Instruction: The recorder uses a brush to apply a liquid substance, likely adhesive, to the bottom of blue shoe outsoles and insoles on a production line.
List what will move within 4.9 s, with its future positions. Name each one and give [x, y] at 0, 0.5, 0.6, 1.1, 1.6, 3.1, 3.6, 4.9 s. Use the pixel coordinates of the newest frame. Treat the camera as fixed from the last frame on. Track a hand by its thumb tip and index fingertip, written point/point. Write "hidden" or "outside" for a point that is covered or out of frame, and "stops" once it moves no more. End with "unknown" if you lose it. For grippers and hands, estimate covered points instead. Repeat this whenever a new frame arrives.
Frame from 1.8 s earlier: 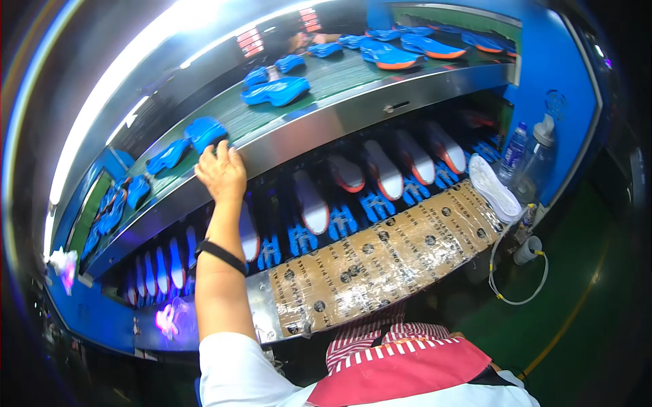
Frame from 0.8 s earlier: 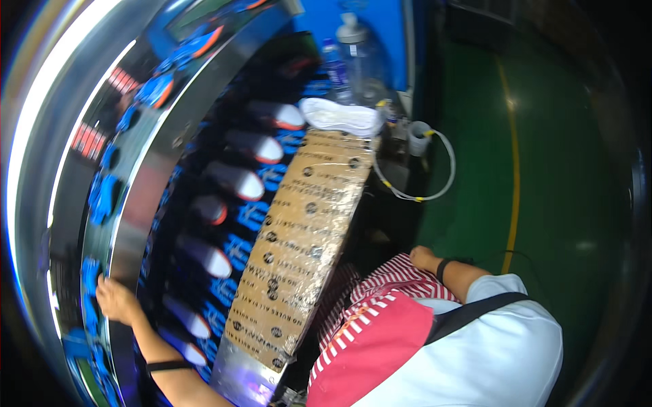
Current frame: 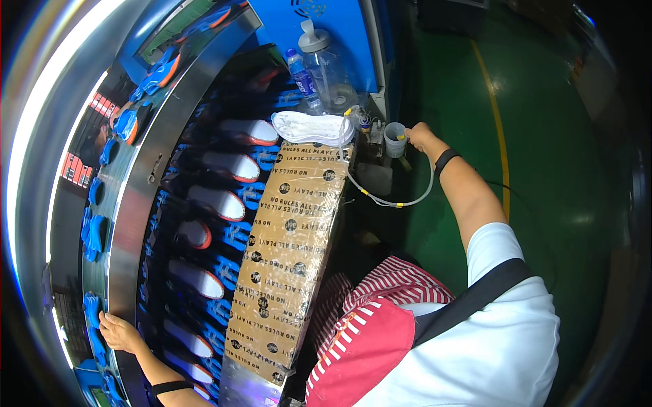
glue brush with yellow-taped handle and feed tube: [397, 136] [409, 136] [411, 138] [415, 128] [415, 138] [288, 243] [270, 249] [335, 205]
left hand: [106, 313]/[99, 312] [104, 313]/[98, 310] [105, 310]/[98, 307] [106, 312]/[99, 309] [106, 312]/[99, 310] [303, 249]/[307, 257] [282, 247]/[290, 253] [311, 272]/[314, 263]
right hand: [402, 130]/[408, 134] [435, 132]/[438, 138] [438, 146]/[441, 146] [433, 136]/[435, 141] [428, 148]/[431, 153] [322, 252]/[322, 252] [333, 269]/[334, 268] [348, 200]/[342, 199]

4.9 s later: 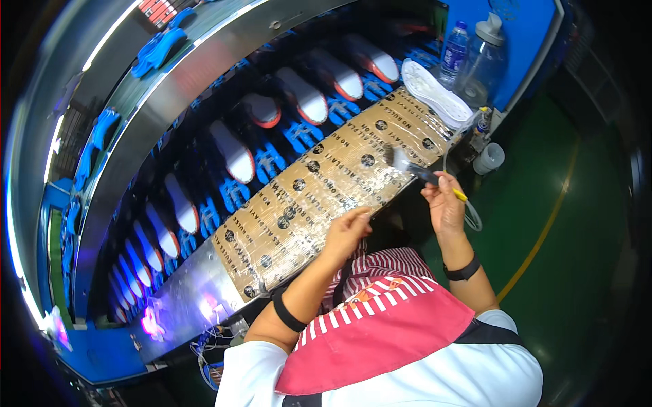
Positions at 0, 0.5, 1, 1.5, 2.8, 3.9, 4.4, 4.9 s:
glue brush with yellow-taped handle and feed tube: [421, 173] [396, 176] [375, 186] [402, 173] [445, 89] [353, 83] [317, 82] [329, 99]
left hand: [363, 215]/[368, 209] [261, 221]/[249, 210] [264, 219]/[251, 208] [262, 220]/[252, 210] [261, 224]/[251, 213] [264, 224]/[253, 213] stops
right hand: [443, 178]/[436, 173] [418, 176]/[409, 171] [398, 188]/[385, 180] [418, 174]/[412, 169] [443, 83]/[449, 85] [355, 78]/[354, 80] [311, 77]/[313, 83] [325, 97]/[327, 98]

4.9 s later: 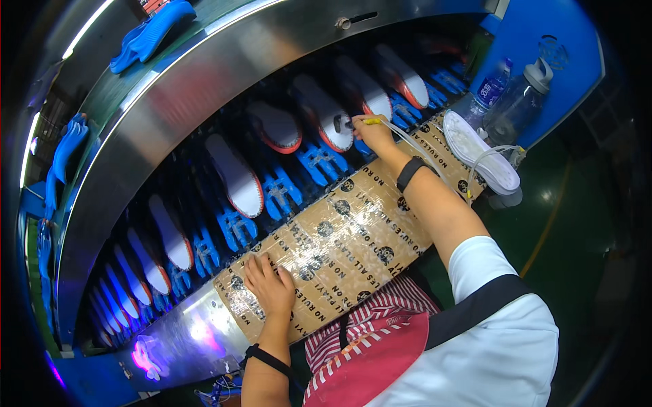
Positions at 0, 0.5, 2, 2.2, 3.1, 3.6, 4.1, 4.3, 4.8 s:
glue brush with yellow-taped handle and feed tube: [354, 122] [328, 125] [420, 219] [428, 213] [303, 168] [240, 185] [246, 196] [249, 201] [248, 188]
right hand: [352, 119]/[352, 121] [333, 132]/[329, 124] [431, 235]/[426, 215] [439, 224]/[429, 207] [311, 174]/[305, 161] [250, 196]/[241, 187] [261, 210]/[251, 204] [264, 214]/[254, 209] [258, 198]/[248, 190]

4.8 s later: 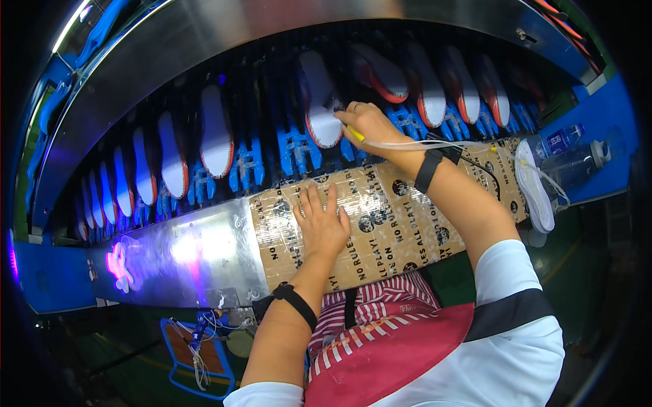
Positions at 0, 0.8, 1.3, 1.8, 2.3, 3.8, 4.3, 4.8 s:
glue brush with yellow-taped handle and feed tube: [340, 114] [338, 127] [349, 136] [347, 115] [341, 118] [328, 96] [333, 102] [336, 112]
right hand: [347, 128]/[339, 117] [347, 132]/[340, 132] [373, 131]/[356, 128] [356, 127]/[349, 116] [343, 135]/[342, 126] [336, 108]/[336, 107] [342, 115]/[341, 112] [347, 106]/[340, 109]

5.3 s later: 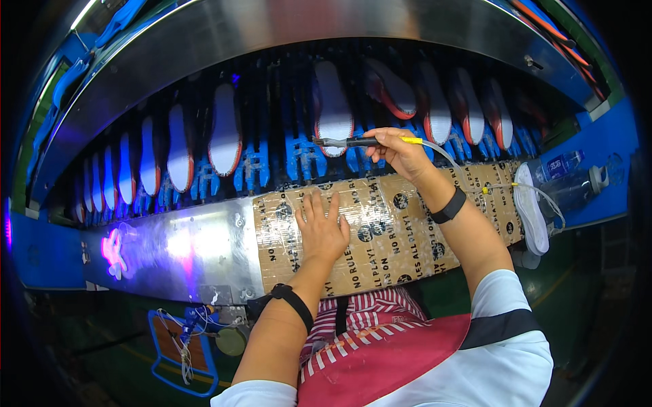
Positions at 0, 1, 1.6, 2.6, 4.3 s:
glue brush with yellow-taped handle and feed tube: [359, 141] [437, 201] [561, 317] [593, 286] [535, 218]
left hand: [341, 218]/[334, 194] [335, 215]/[331, 194] [419, 13]/outside unknown
right hand: [379, 134]/[365, 135] [439, 211]/[435, 196] [563, 331]/[565, 317] [598, 299]/[598, 280] [548, 217]/[541, 200]

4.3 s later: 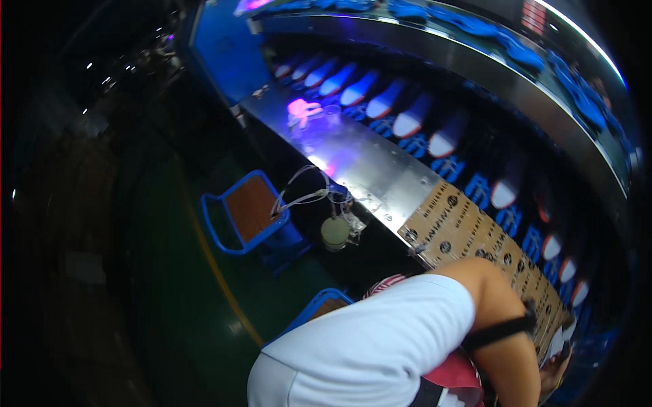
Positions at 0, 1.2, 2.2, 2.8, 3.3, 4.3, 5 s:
glue brush with yellow-taped handle and feed tube: [559, 353] [568, 287] [557, 355] hidden outside [540, 362] [536, 351]
blue shoe sole with orange trim: [582, 100] [582, 100] [582, 100] [583, 101] [552, 73] [457, 257] [488, 233]
right hand: [568, 356]/[571, 344] [572, 285]/[574, 277] [556, 369]/[561, 358] unknown

